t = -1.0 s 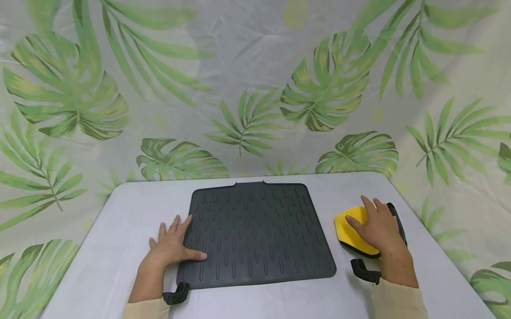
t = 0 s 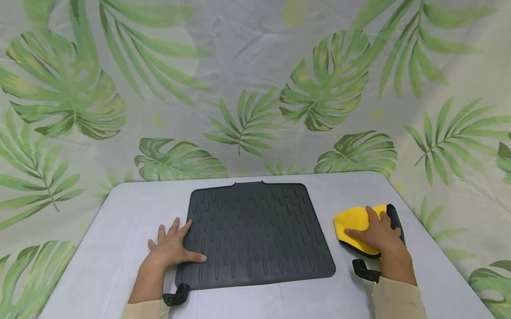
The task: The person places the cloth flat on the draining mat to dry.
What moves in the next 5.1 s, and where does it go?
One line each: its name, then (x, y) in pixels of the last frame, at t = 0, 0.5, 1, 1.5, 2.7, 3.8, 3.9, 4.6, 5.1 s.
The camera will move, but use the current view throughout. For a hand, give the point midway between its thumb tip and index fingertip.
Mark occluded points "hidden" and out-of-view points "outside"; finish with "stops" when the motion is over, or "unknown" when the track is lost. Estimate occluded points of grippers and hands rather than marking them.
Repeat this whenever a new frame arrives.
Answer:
yellow and dark gray cloth: (363, 227) (364, 228) (367, 227) (373, 221) (370, 210) (362, 205) (359, 205) (350, 206) (346, 206)
right hand: (359, 217) (363, 226) (371, 222) (377, 215) (371, 202) (363, 199) (360, 199) (351, 200) (348, 200)

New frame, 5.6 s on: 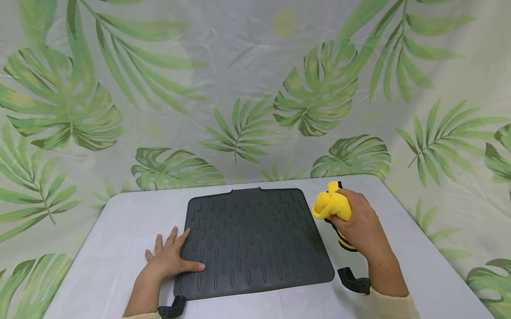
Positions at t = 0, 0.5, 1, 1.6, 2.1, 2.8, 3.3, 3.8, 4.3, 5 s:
yellow and dark gray cloth: (335, 209) (333, 210) (331, 210) (329, 210) (327, 211) (322, 212) (309, 216) (301, 219) (296, 220) (292, 221)

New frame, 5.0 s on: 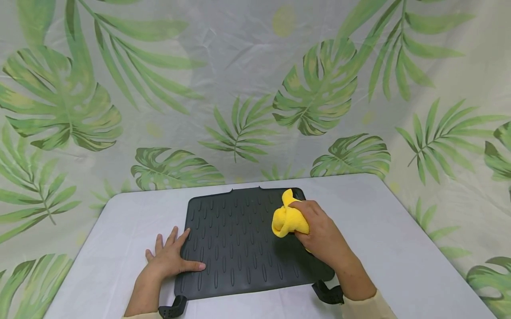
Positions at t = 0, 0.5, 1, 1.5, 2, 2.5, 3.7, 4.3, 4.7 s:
yellow and dark gray cloth: (292, 220) (288, 222) (283, 224) (276, 227) (272, 231) (270, 230) (268, 226) (263, 235) (262, 236)
right hand: (295, 219) (291, 220) (286, 223) (279, 227) (274, 231) (273, 232) (273, 227) (268, 231) (267, 234)

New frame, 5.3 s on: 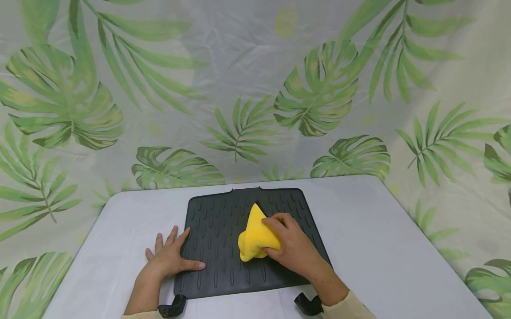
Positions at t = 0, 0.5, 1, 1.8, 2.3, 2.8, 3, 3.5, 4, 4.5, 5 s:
right hand: (267, 235) (266, 233) (273, 227) (275, 227) (276, 228) (276, 230) (275, 230) (276, 229) (274, 231) (270, 231) (263, 238)

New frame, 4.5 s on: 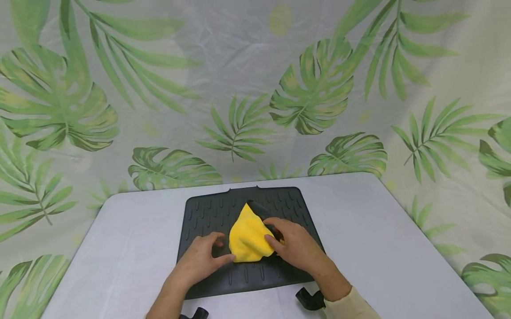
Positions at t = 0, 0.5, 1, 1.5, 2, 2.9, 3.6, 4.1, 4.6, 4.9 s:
left hand: (235, 245) (239, 253) (239, 254) (230, 247) (233, 239) (241, 239) (227, 234) (230, 236) (234, 256) (231, 252)
right hand: (268, 230) (261, 237) (260, 240) (264, 233) (265, 227) (259, 238) (274, 228) (281, 223) (285, 217) (280, 220)

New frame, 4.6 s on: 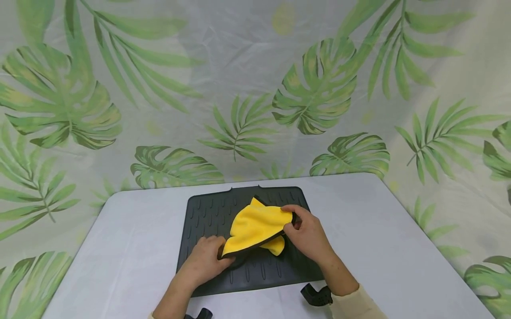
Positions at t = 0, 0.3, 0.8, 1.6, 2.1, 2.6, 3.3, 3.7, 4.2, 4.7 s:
yellow and dark gray cloth: (257, 228) (255, 229) (256, 229) (256, 234) (257, 234) (258, 235) (261, 232) (261, 232) (259, 237) (258, 241)
left hand: (235, 255) (233, 251) (225, 244) (232, 240) (229, 241) (224, 241) (221, 240) (217, 238) (215, 237) (225, 231)
right hand: (287, 217) (282, 220) (284, 219) (278, 228) (282, 226) (285, 220) (294, 216) (297, 214) (293, 220) (291, 226)

